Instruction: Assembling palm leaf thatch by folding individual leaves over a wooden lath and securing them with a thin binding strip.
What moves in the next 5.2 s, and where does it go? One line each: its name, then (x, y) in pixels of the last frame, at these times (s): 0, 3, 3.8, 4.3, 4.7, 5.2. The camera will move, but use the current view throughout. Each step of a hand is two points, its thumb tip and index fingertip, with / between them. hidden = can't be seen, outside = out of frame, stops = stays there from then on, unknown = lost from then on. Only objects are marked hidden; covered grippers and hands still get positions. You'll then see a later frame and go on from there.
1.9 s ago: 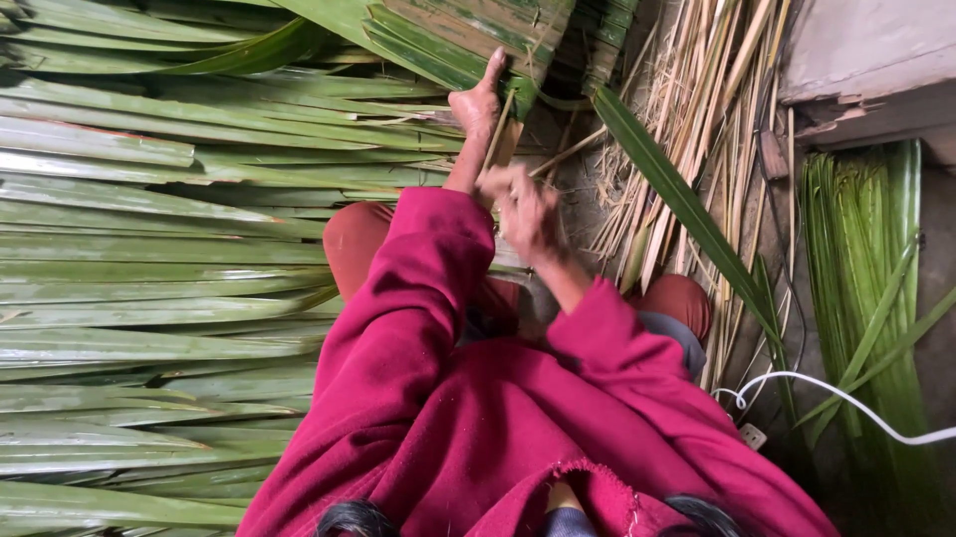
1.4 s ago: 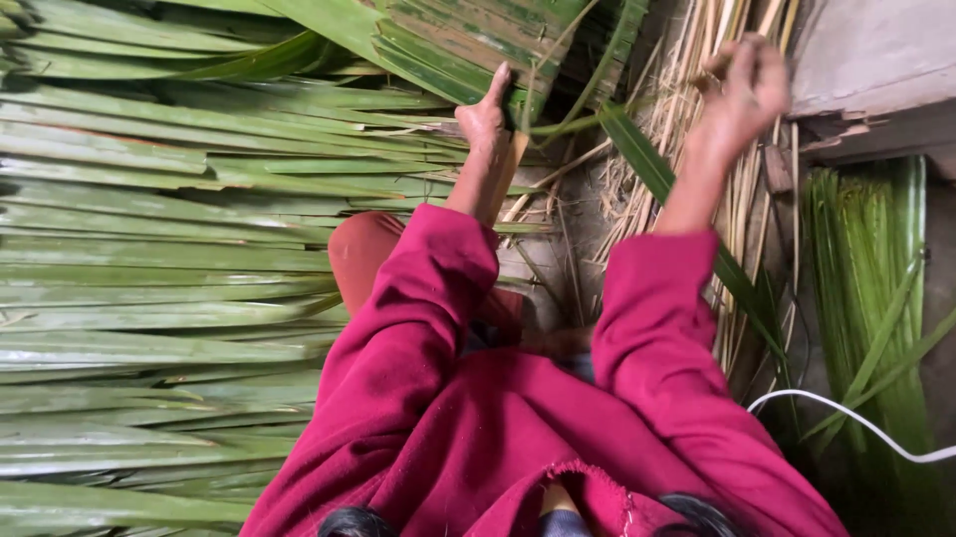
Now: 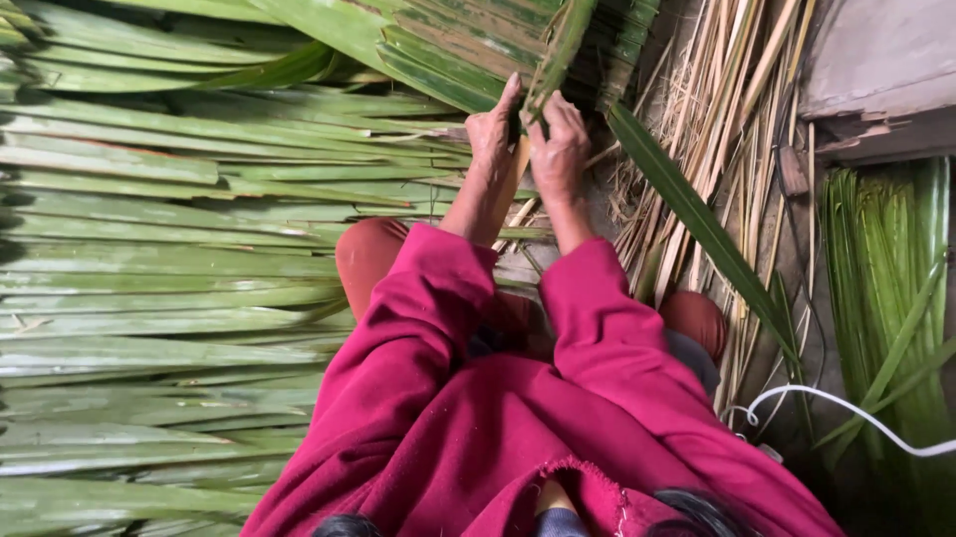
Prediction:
thin binding strip: (556, 60) (564, 69) (518, 63) (527, 111) (526, 109) (524, 173)
left hand: (514, 92)/(518, 94) (514, 91)/(512, 108) (500, 98)/(503, 101) (528, 110)/(501, 97) (513, 96)/(512, 106) (492, 109)/(504, 96)
right hand: (534, 118)/(537, 102) (520, 143)/(522, 140) (508, 140)/(517, 117) (529, 129)/(518, 127) (507, 152)/(526, 108) (522, 139)/(529, 120)

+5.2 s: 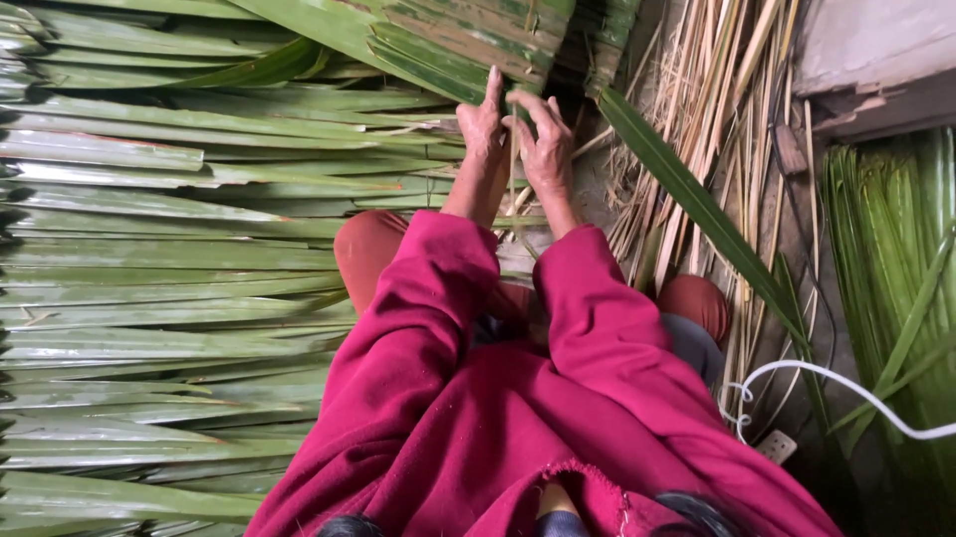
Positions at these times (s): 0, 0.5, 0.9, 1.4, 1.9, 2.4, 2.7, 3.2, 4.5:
thin binding strip: (512, 157) (574, 76) (549, 80) (550, 46) (545, 43) (542, 47) (592, 126) (459, 92) (459, 92)
long green palm leaf: (693, 203) (693, 203) (693, 203) (693, 203) (693, 203) (693, 203) (693, 203) (705, 217) (668, 188)
left hand: (481, 99)/(493, 85) (469, 125)/(515, 91) (482, 94)/(500, 79) (513, 63)/(497, 92) (514, 70)/(510, 80) (515, 63)/(511, 83) (491, 80)/(492, 110) (660, 280)/(637, 244) (603, 198)/(592, 186)
right hand: (506, 118)/(511, 99) (510, 107)/(506, 109) (509, 108)/(507, 117) (507, 112)/(507, 129) (505, 117)/(507, 135) (508, 118)/(508, 133) (518, 139)/(518, 114) (646, 123)/(661, 110) (650, 196)/(665, 162)

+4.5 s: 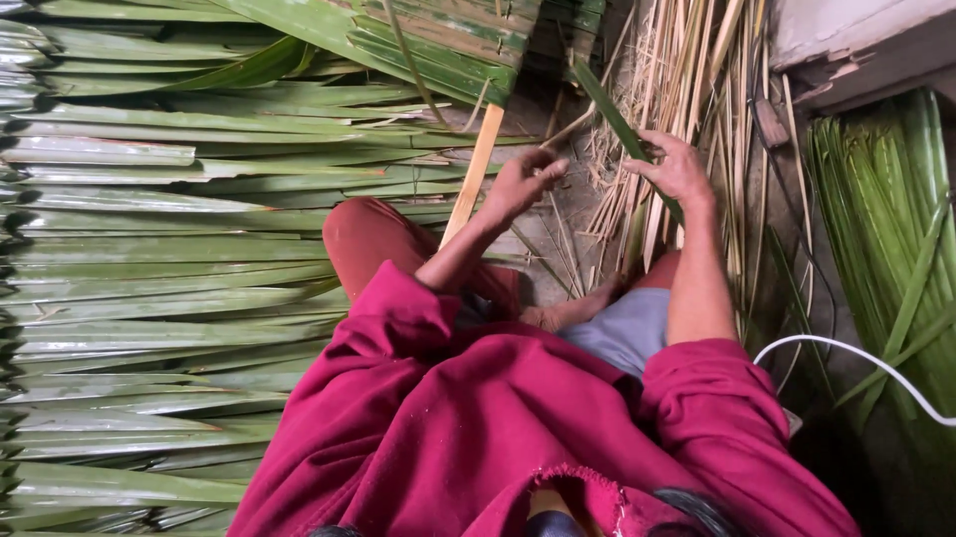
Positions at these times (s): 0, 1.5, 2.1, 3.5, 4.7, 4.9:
long green palm leaf: (639, 157) (588, 194) (594, 187) (590, 183) (577, 236) (596, 266)
bunch of green palm leaves: hidden (875, 183) (875, 183) (882, 173) (861, 201) (781, 251)
left hand: (571, 165)/(563, 157) (547, 155)/(561, 152) (554, 144)/(566, 145) (549, 141)/(561, 142) (533, 149)/(548, 148) (530, 143)/(547, 143)
right hand: (625, 168)/(638, 134) (820, 204)/(885, 165) (832, 204)/(869, 181) (836, 197)/(875, 174) (796, 205)/(816, 161) (733, 208)/(762, 163)

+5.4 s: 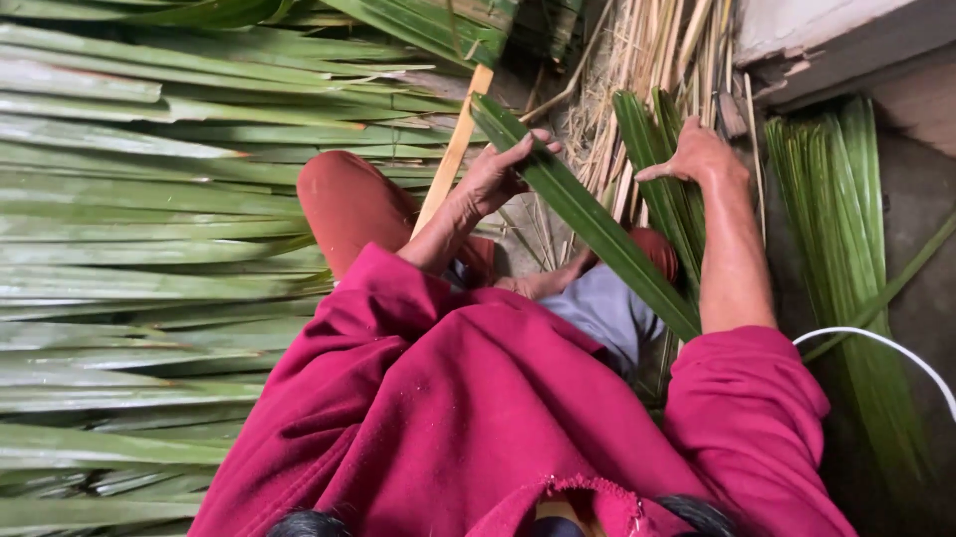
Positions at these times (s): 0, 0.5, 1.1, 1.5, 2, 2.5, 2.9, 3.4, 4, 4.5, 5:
long green palm leaf: (590, 221) (581, 228) (583, 236) (587, 236) (592, 206) (572, 207) (568, 200) (566, 202) (579, 208) (592, 210) (592, 216)
bunch of green palm leaves: (675, 209) (668, 205) (712, 264) stops
long green palm leaf: hidden hidden (656, 181) (659, 180) (589, 191) (592, 180) (582, 171) (577, 169) (588, 189) (609, 195) (606, 198)
left hand: (534, 137)/(546, 135) (537, 145)/(543, 140) (540, 161)/(541, 160) (545, 158)/(544, 152) (530, 130)/(563, 139) (560, 150)/(557, 138) (549, 145)/(553, 144) (542, 146)/(536, 141) (561, 169)/(556, 149) (549, 148)/(552, 149) (549, 141)/(542, 143)
right hand: (634, 185)/(695, 126) (628, 181)/(650, 154) (667, 187)/(673, 175) (670, 161)/(676, 144) (585, 168)/(593, 144) (580, 165)/(587, 142) (589, 159)/(592, 133) (575, 172)/(574, 159) (566, 185)/(578, 179) (584, 168)/(592, 143) (566, 170)/(573, 140)

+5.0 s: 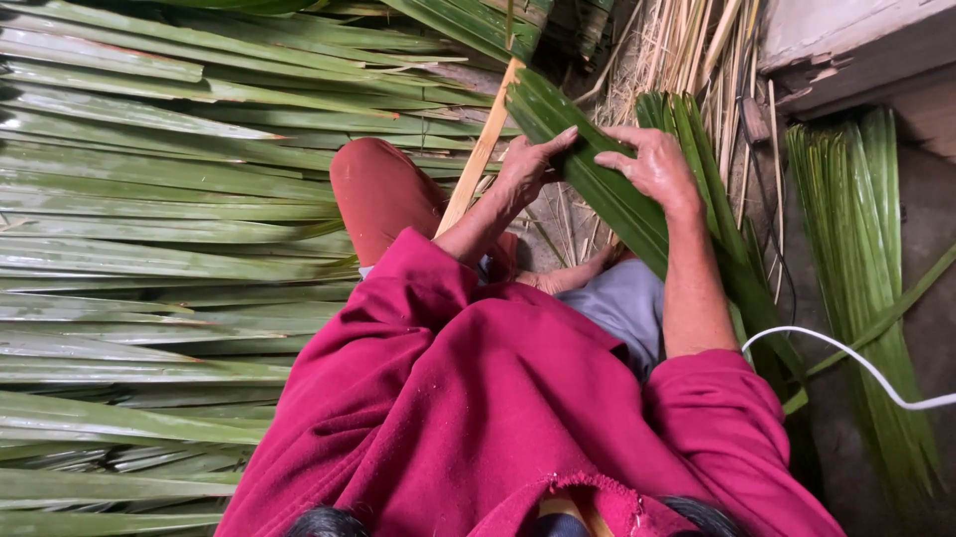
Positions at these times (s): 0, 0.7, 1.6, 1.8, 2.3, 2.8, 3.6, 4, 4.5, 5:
long green palm leaf: (620, 206) (616, 149) (534, 110) (533, 107) (529, 111) (526, 105) (525, 103) (524, 104) (527, 105) (531, 117)
long green palm leaf: (635, 188) (643, 132) (547, 98) (547, 94) (542, 98) (539, 92) (538, 91) (536, 91) (540, 93) (542, 105)
left hand: (581, 129)/(572, 133) (499, 75)/(490, 93) (421, 41)/(405, 66) (422, 34)/(401, 61) (422, 32)/(403, 54) (425, 22)/(403, 63) (425, 22)/(415, 60) (422, 25)/(417, 60) (429, 28)/(431, 52) (484, 56)/(486, 71)
right hand: (597, 158)/(605, 129) (539, 98)/(528, 63) (531, 101)/(541, 78) (534, 100)/(554, 87) (511, 83)/(539, 106) (497, 65)/(526, 102) (492, 61)/(526, 100) (490, 61)/(522, 98) (489, 64)/(523, 92) (492, 67)/(522, 90)

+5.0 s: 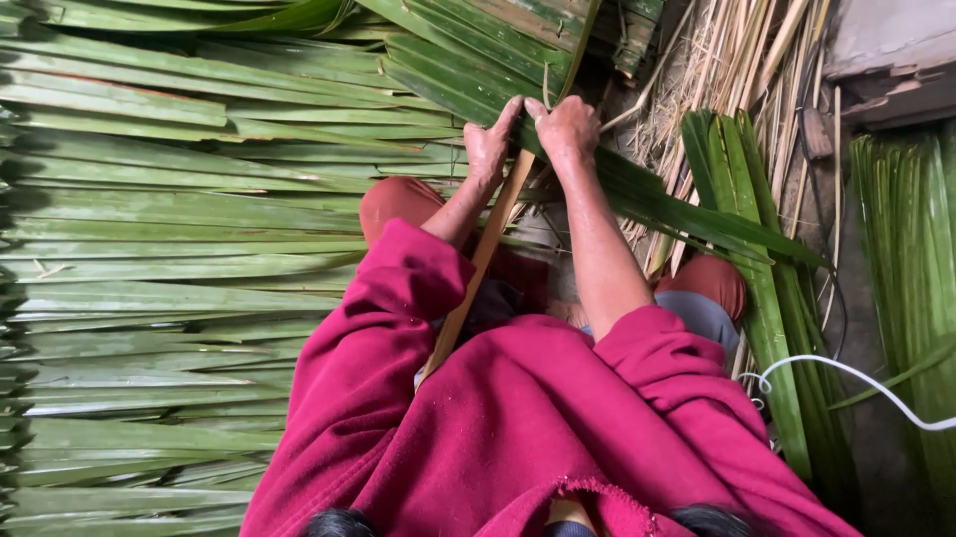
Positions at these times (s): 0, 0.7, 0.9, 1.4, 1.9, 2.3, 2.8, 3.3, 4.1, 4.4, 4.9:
long green palm leaf: (568, 157) (564, 151) (563, 153) (516, 136) (506, 121) (488, 127) (484, 121) (483, 120) (484, 137) (484, 116) (485, 107)
long green palm leaf: (580, 145) (575, 137) (574, 140) (518, 113) (510, 98) (496, 103) (494, 97) (493, 97) (491, 113) (492, 93) (493, 88)
left hand: (519, 98)/(520, 112) (526, 103)/(518, 113) (525, 103)/(516, 117) (505, 120)/(524, 146) (484, 83)/(463, 115) (459, 85)/(461, 77) (473, 79)/(468, 81) (480, 78)/(475, 90) (464, 105)/(474, 143) (472, 79)/(485, 99) (475, 66)/(481, 76)
right hand: (526, 101)/(558, 123) (528, 104)/(545, 118) (532, 107)/(543, 115) (531, 98)/(544, 102) (546, 109)/(549, 106) (545, 118)/(549, 115) (546, 114)/(556, 117) (545, 111)/(561, 113) (573, 123)/(578, 115) (572, 114)/(579, 110) (574, 107)/(576, 106)

